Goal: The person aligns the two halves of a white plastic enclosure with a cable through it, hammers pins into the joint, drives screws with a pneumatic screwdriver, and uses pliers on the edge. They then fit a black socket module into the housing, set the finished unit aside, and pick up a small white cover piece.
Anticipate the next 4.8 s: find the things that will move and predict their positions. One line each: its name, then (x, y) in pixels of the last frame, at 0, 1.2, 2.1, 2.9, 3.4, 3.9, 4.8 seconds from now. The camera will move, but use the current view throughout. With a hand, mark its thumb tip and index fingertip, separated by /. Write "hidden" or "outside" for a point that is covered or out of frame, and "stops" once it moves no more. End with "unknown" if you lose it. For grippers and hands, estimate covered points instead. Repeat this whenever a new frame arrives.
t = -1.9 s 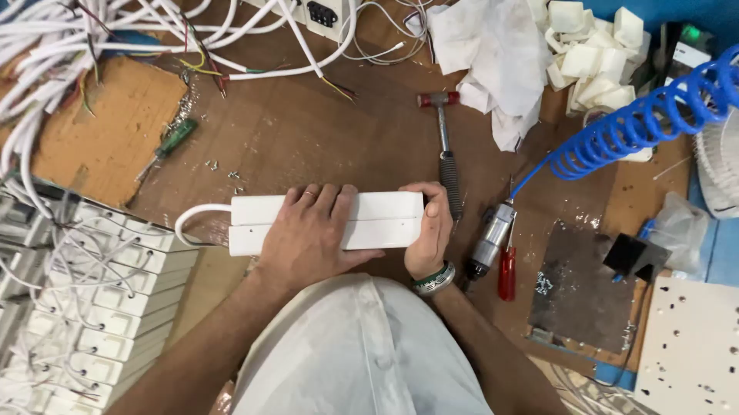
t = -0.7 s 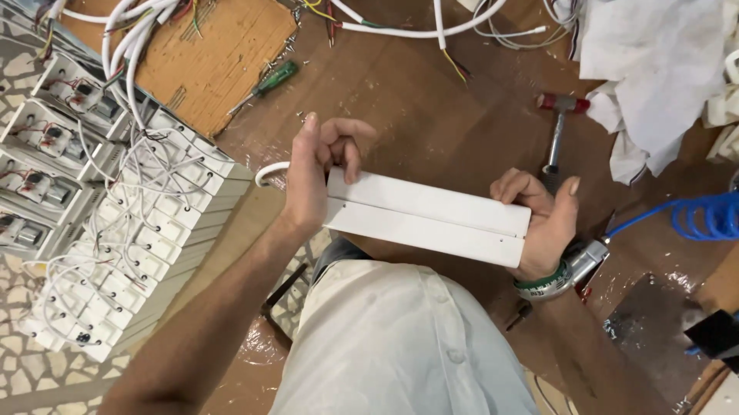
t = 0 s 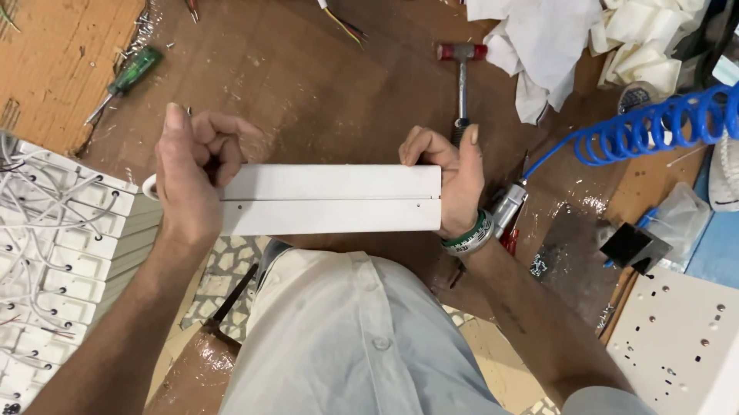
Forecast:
white plastic enclosure with cable: (323, 198) (320, 192) (328, 190) (328, 191) (326, 188) (326, 189) (334, 184)
left hand: (162, 118)/(258, 135) (223, 119)/(264, 148) (191, 139)/(254, 134) (241, 134)/(245, 175) (390, 225)/(337, 157) (390, 226)/(333, 162) (388, 231)/(342, 161)
right hand: (479, 129)/(411, 170) (466, 173)/(406, 158) (482, 173)/(417, 138) (489, 177)/(416, 160) (490, 170)/(416, 154) (474, 184)/(422, 153) (484, 170)/(416, 152)

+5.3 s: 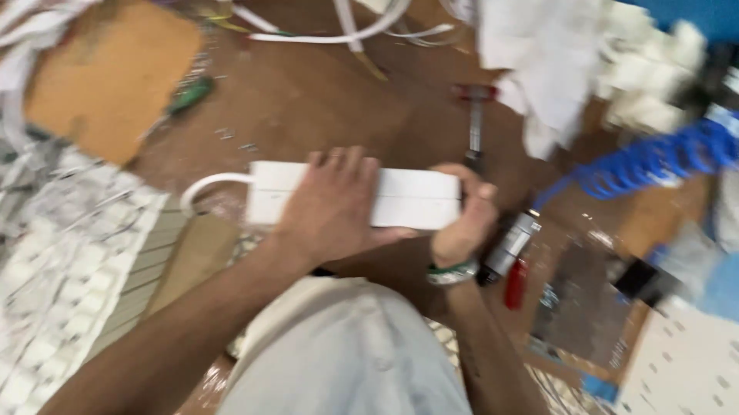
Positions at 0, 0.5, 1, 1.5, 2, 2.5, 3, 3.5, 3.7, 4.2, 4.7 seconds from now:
red-headed hammer: (475, 131) (492, 129) (468, 314) (471, 294) (512, 248) (478, 218) (285, 128) (310, 118) (297, 102) (484, 112) (438, 132)
left hand: (408, 242)/(366, 181) (410, 239)/(360, 179) (413, 226)/(354, 174) (410, 232)/(358, 174) (411, 233)/(357, 174) (419, 231)/(369, 175) (422, 223)/(373, 176) (415, 229)/(380, 175) (412, 232)/(383, 169) (420, 235)/(382, 175) (414, 232)/(374, 173)
right hand: (491, 184)/(437, 168) (479, 152)/(489, 150) (450, 310)/(439, 305) (454, 294)/(439, 307) (523, 245)/(492, 271) (454, 237)/(451, 221) (253, 123)/(243, 118) (275, 99)/(262, 108) (246, 103)/(247, 101) (464, 154)/(476, 128) (437, 192)/(436, 172)

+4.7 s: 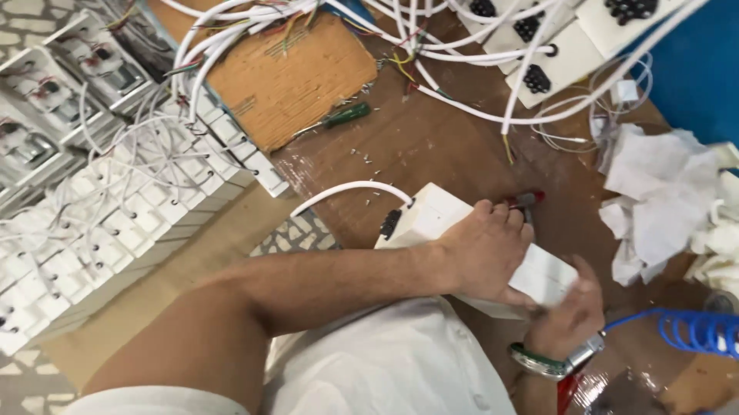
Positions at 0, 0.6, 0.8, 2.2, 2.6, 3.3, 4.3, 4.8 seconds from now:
white plastic enclosure with cable: (479, 248) (483, 246) (485, 255) (497, 251) (492, 239) (500, 254) (493, 248) (493, 248)
red-headed hammer: (525, 213) (525, 213) (525, 213) (525, 213) (525, 213) (525, 213) outside outside
green-handled screwdriver: (337, 118) (337, 118) (337, 118) (591, 235) (627, 274) (628, 331) stops
left hand: (533, 303)/(509, 233) (533, 304)/(529, 241) (525, 304)/(523, 240) (649, 204)/(619, 229) (703, 313)/(625, 307) (710, 342)/(655, 341) (648, 355)/(633, 347) (639, 347)/(622, 347)
right hand: (585, 281)/(571, 259) (582, 280)/(579, 265) (532, 317)/(569, 267) (530, 306)/(590, 269) (542, 289)/(584, 273) (575, 308)/(602, 279) outside outside

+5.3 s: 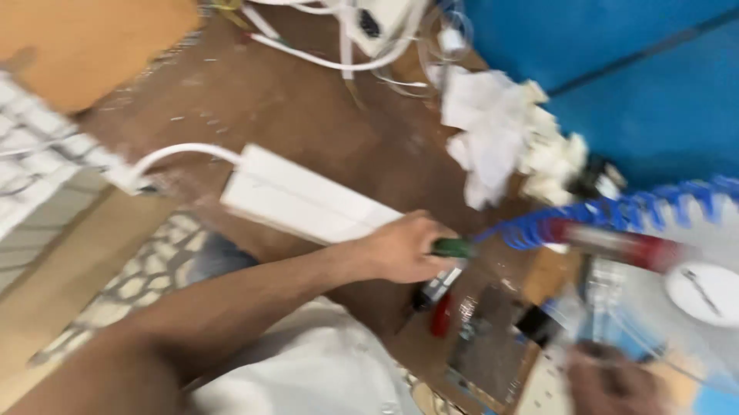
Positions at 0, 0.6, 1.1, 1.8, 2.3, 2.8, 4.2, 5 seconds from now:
white plastic enclosure with cable: (321, 207) (321, 207) (339, 224) (313, 222) (291, 203) (300, 205) (320, 231) (320, 231)
red-headed hammer: (603, 302) (408, 192) (408, 192) (408, 192) (408, 192) (408, 192) (410, 190) (398, 193)
green-handled screwdriver: (448, 248) (460, 249) (462, 252) (200, 170) (174, 144) (157, 78) (242, 171) (235, 189)
left hand: (452, 257)/(430, 259) (470, 256)/(444, 259) (471, 259)/(443, 260) (242, 179)/(246, 148) (225, 145)/(234, 157) (215, 83)/(228, 140) (278, 176)/(260, 196) (286, 192)/(256, 217)
right hand: (568, 350)/(564, 359) (424, 277)/(430, 235) (407, 265)/(427, 234) (378, 280)/(407, 217) (224, 226)/(265, 155) (230, 217)/(268, 162) (415, 226)/(415, 217) (441, 255)/(438, 254)

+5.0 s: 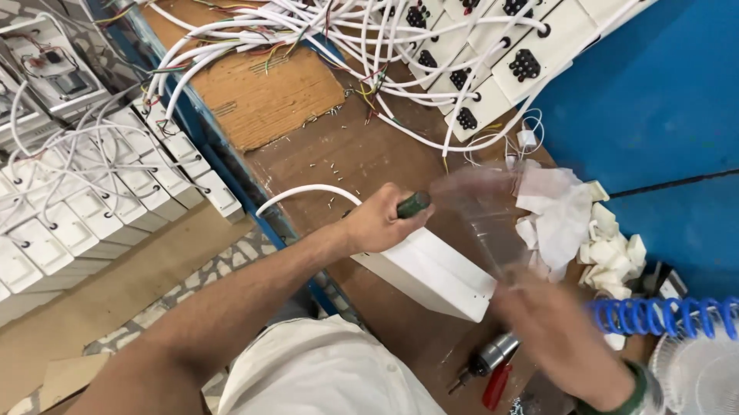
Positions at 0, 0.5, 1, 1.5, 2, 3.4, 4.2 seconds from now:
white plastic enclosure with cable: (421, 265) (421, 265) (421, 265) (431, 255) (425, 229) (444, 234) (397, 201)
red-headed hammer: (497, 248) (556, 242) (487, 244) stops
green-handled screwdriver: (410, 206) (415, 202) (415, 226) (417, 238) (302, 63) (252, 84) (252, 84)
silver pneumatic screwdriver with blue hose: (493, 354) (493, 354) (493, 354) (493, 354) (493, 354) (502, 352) (565, 347)
left hand: (427, 220)/(399, 233) (425, 217)/(402, 228) (427, 221)/(406, 231) (439, 192)/(412, 211) (315, 57)/(314, 40) (394, 203)/(398, 198) (300, 164)/(304, 158)
right hand: (532, 305)/(527, 306) (521, 285)/(523, 278) (502, 271)/(509, 248) (391, 245)/(404, 234) (371, 237)/(402, 189) (490, 350)/(514, 353) (577, 324)/(561, 302)

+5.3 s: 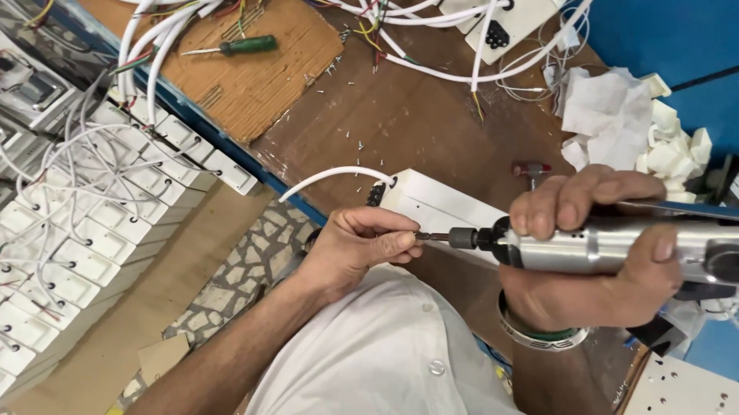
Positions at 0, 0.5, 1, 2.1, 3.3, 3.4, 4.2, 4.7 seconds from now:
white plastic enclosure with cable: (462, 219) (462, 219) (445, 220) (459, 227) (465, 226) stops
silver pneumatic screwdriver with blue hose: (606, 248) (596, 250) (531, 212) (522, 225) (574, 231) (616, 235) (696, 364) outside
small metal screw: (413, 236) (421, 239) (419, 212) hidden hidden (432, 208) stops
left hand: (403, 242)/(410, 231) (413, 251)/(414, 245) (417, 221)/(418, 174) (452, 230)/(446, 193) (419, 195)/(413, 149) (387, 171)/(387, 142) (348, 146)/(353, 146) (340, 111)/(342, 107)
right hand: (664, 231)/(612, 196) (608, 245)/(575, 208) (494, 209)/(493, 178) (482, 213)/(485, 199) (531, 189)/(541, 170) (576, 191)/(579, 169) (707, 345)/(695, 333) (725, 359)/(716, 338)

